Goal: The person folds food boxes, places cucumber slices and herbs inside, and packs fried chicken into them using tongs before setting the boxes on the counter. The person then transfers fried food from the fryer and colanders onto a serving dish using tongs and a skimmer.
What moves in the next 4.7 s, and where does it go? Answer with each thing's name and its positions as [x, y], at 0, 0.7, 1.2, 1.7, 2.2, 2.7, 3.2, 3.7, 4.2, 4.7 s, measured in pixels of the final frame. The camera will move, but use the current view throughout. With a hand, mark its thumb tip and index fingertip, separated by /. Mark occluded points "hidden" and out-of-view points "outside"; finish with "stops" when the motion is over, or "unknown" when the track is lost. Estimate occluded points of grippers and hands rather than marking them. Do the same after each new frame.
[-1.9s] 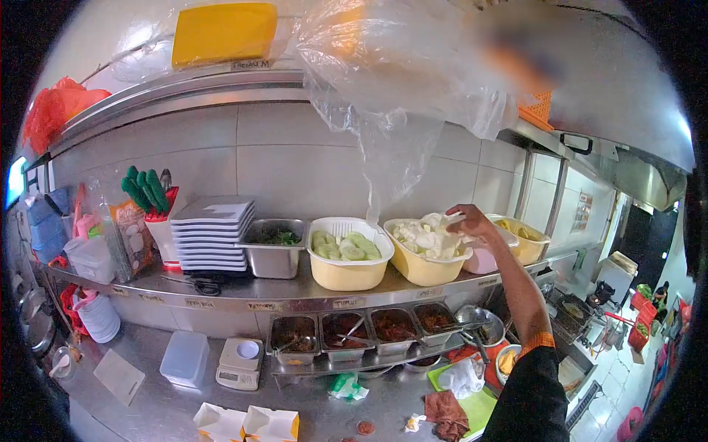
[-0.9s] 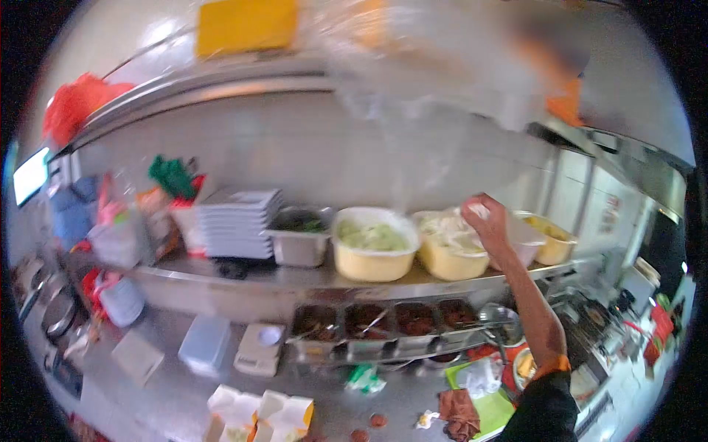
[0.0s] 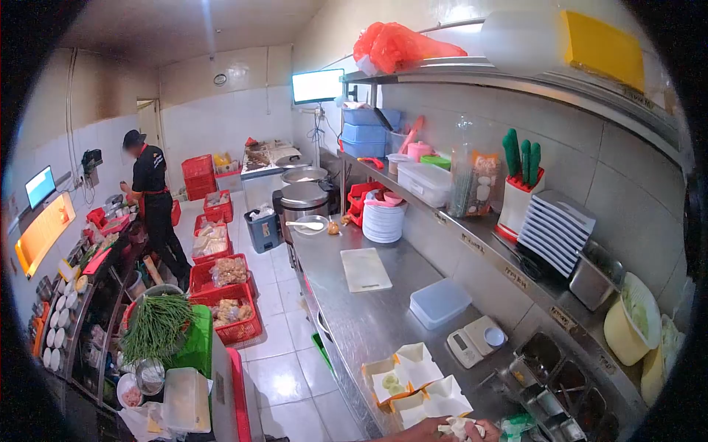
handful of cabbage pieces: [459, 428] [440, 430] outside outside [427, 419] stops
green herb sprig: hidden hidden hidden hidden hidden hidden hidden hidden [615, 247] [445, 403]
left hand: [455, 438]/[463, 423] [426, 441]/[412, 441] [395, 440]/[394, 439] [428, 434]/[425, 424] [421, 413]/[414, 416] [384, 379]/[383, 371] [389, 384]/[392, 376] [383, 396]/[383, 391] [393, 394]/[396, 391] [414, 396]/[412, 396]
right hand: [468, 426]/[469, 423] [440, 435]/[445, 433] outside outside [426, 424]/[444, 408] [510, 392]/[520, 379] [639, 286]/[637, 278] [601, 268]/[601, 263] [621, 234]/[620, 238] [457, 405]/[457, 399]

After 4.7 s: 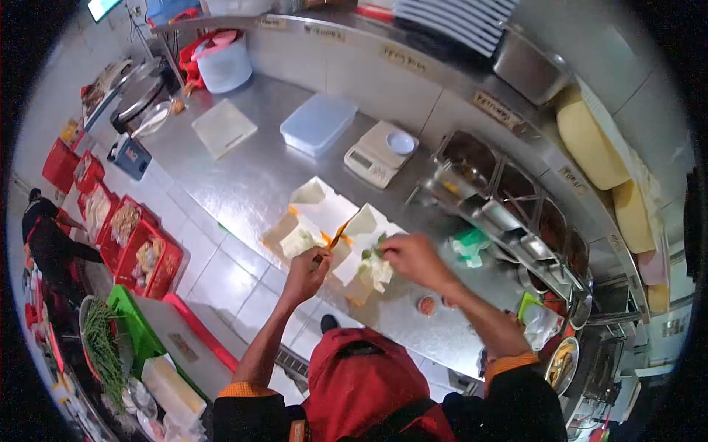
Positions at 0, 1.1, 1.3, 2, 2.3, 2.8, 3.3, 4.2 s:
white and yellow food box: [364, 252] [364, 258] [359, 263] [359, 266] [366, 266] [339, 266] [347, 261] [364, 261]
green herb sprig: [374, 250] [368, 270] stops
green herb sprig: hidden hidden hidden [546, 31] [545, 14] [324, 189] [307, 239] hidden
left hand: [330, 259]/[329, 258] [329, 273]/[328, 257] [310, 278]/[307, 263] [312, 279]/[308, 265] [306, 285]/[307, 273] [281, 272]/[279, 266] [302, 254]/[292, 248] [300, 251]/[302, 235]
right hand: [389, 256]/[385, 246] [536, 50]/[529, 44] [535, 40]/[531, 36] [550, 6]/[547, 8] [568, 5]/[561, 2] [342, 188]/[335, 182] [338, 245]/[332, 237] [394, 273]/[393, 265]

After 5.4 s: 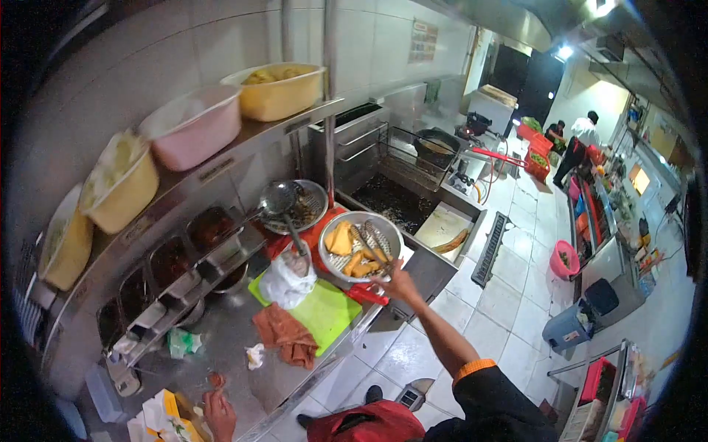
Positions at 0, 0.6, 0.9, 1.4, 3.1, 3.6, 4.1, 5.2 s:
slotted metal tongs: [376, 245] [433, 205] [414, 220] [402, 220] [381, 201] [384, 195] [387, 190] [461, 160]
fried chicken piece: hidden hidden hidden hidden [365, 202] [366, 196] [366, 190] [431, 236]
fried chicken piece: hidden [387, 215] [387, 215] [380, 214] [441, 226] stops
left hand: [220, 399]/[215, 390] [263, 316]/[258, 309] [312, 306]/[301, 303] [349, 341]/[340, 337] [355, 372]/[356, 372] unknown
right hand: [374, 280]/[395, 263] [449, 223]/[452, 218] [425, 225]/[424, 218] [412, 226]/[410, 219] [394, 209]/[390, 205] unknown

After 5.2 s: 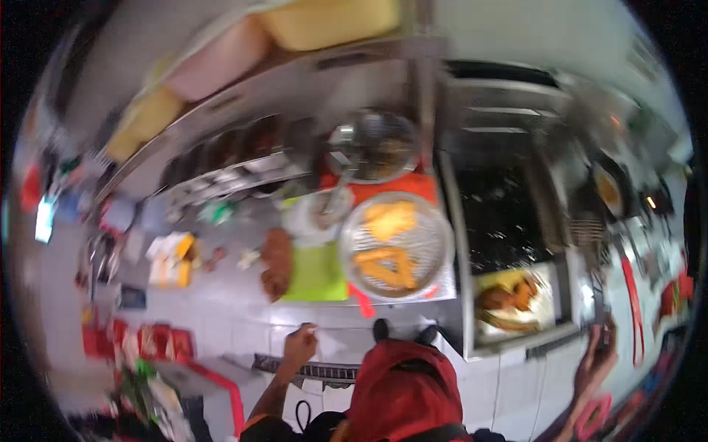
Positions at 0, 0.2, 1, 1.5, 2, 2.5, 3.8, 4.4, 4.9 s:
slotted metal tongs: [594, 265] [589, 224] hidden hidden hidden hidden hidden hidden hidden
plain steel tongs: hidden hidden hidden [334, 141] [411, 213] [506, 319] [510, 317] [434, 251] [452, 261]
fried chicken piece: [496, 298] [496, 298] [496, 298] [496, 298] [496, 298] [496, 298] [496, 293] [415, 236] [436, 232]
left hand: [313, 334]/[314, 327] [300, 334]/[296, 333] [194, 303]/[193, 305] [179, 280]/[180, 287] [189, 268]/[181, 261] [203, 259]/[196, 254] [230, 279]/[226, 267] [222, 303]/[217, 295] [218, 335]/[215, 329]
right hand: [598, 325]/[605, 312] [597, 248]/[604, 244] [343, 140]/[346, 135] [345, 136]/[350, 130] [387, 219]/[384, 210] [501, 344]/[494, 345] [519, 337]/[515, 334] [451, 267]/[452, 269] [470, 278]/[466, 278]

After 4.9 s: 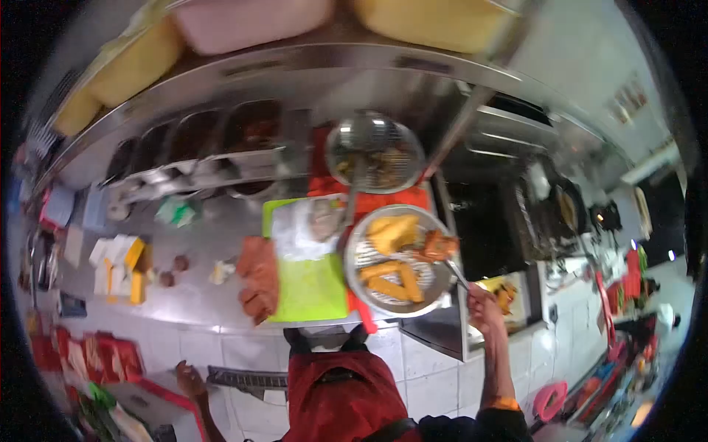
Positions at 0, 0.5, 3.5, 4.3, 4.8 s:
plain steel tongs: [457, 274] [294, 276] [511, 326] [93, 298] [94, 297]
fried chicken piece: [438, 246] [281, 227] [126, 282] stops
fried chicken piece: [504, 296] hidden [511, 291] [97, 281] [100, 282]
left hand: [189, 367]/[185, 361] [120, 310]/[120, 311] [220, 375]/[218, 380] [157, 385]/[159, 385] [146, 374]/[149, 377]
right hand: [475, 289]/[471, 289] [318, 308]/[307, 295] [519, 342]/[515, 340] [99, 301]/[102, 299] [97, 302]/[101, 302]

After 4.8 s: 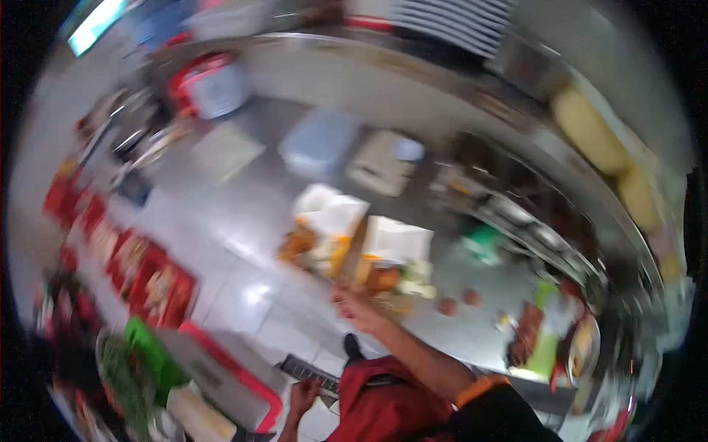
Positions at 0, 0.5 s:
plain steel tongs: [321, 276] [588, 350]
left hand: [316, 384]/[314, 387] [416, 360]/[412, 359]
right hand: [334, 290]/[332, 289] [578, 361]/[580, 361]

